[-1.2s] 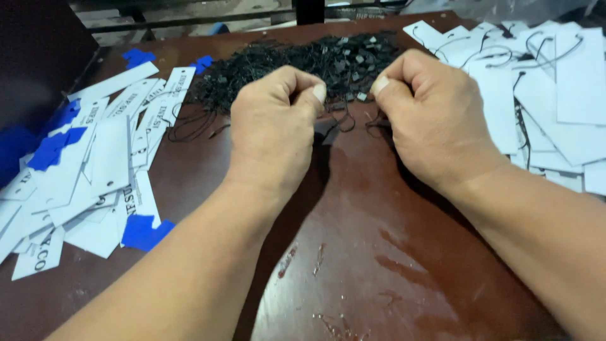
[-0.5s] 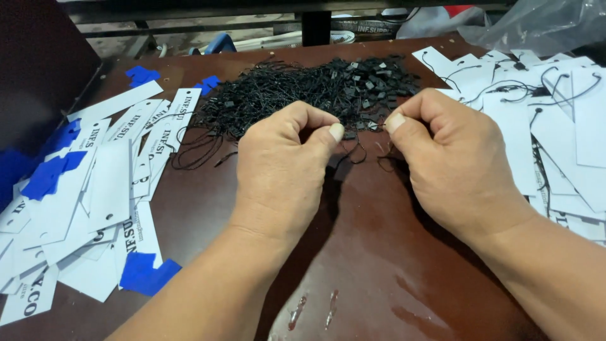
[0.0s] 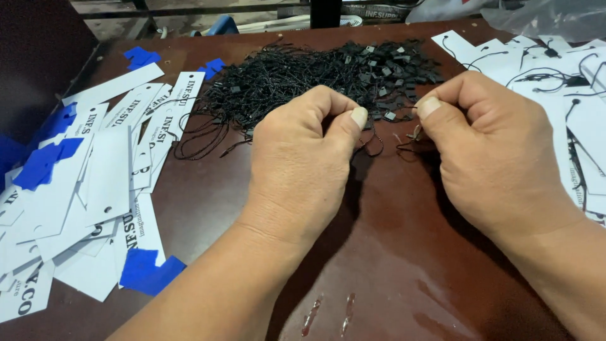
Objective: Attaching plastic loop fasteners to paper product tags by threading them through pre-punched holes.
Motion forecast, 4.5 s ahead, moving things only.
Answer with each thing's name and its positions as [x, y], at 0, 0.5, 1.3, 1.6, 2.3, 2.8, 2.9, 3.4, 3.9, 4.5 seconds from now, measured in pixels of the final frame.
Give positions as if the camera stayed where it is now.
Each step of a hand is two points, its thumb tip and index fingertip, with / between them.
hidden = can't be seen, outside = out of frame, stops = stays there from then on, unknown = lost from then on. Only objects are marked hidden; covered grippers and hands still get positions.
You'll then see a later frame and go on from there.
black string loop fastener: [381, 133] [379, 155] [384, 162] [385, 159] [374, 151] [373, 150] [374, 150] [374, 150] [377, 160] [403, 161]
white printed paper tag: [107, 175] [107, 175] [107, 175] [107, 175] [107, 175] [107, 157] [111, 152] [104, 137] [349, 153] [371, 150]
left hand: [356, 116]/[362, 131] [378, 123]/[380, 150] [379, 127]/[372, 159] [379, 123]/[379, 152] [273, 105]/[262, 76] [132, 170]/[82, 177] [122, 167]/[84, 194] [97, 158]/[83, 117] [347, 136]/[347, 129] [348, 128]/[342, 138]
right hand: [430, 105]/[420, 120] [395, 142]/[380, 113] [388, 141]/[390, 141] [390, 128]/[385, 142] [399, 130]/[398, 138] [403, 128]/[401, 141] [403, 129]/[402, 142] [403, 126]/[401, 139] [380, 162]/[391, 166] [409, 117]/[410, 131]

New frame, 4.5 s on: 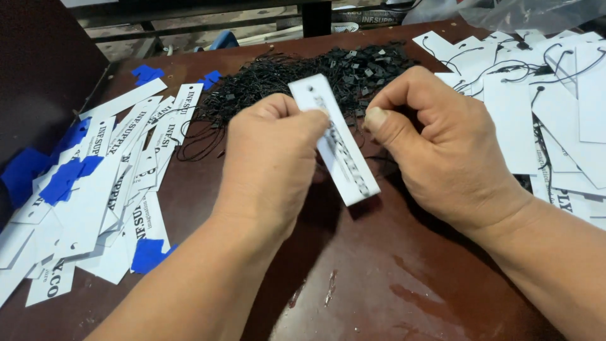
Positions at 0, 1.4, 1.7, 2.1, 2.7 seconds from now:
black string loop fastener: [371, 150] [376, 161] [379, 160] [379, 160] [384, 167]
white printed paper tag: [336, 140] [369, 186] stops
left hand: [322, 124]/[314, 132] [360, 153]/[381, 132] stops
right hand: [373, 111]/[375, 123] [373, 122]/[376, 132] [376, 117]/[379, 134] [375, 118]/[379, 139] [382, 120]/[375, 132]

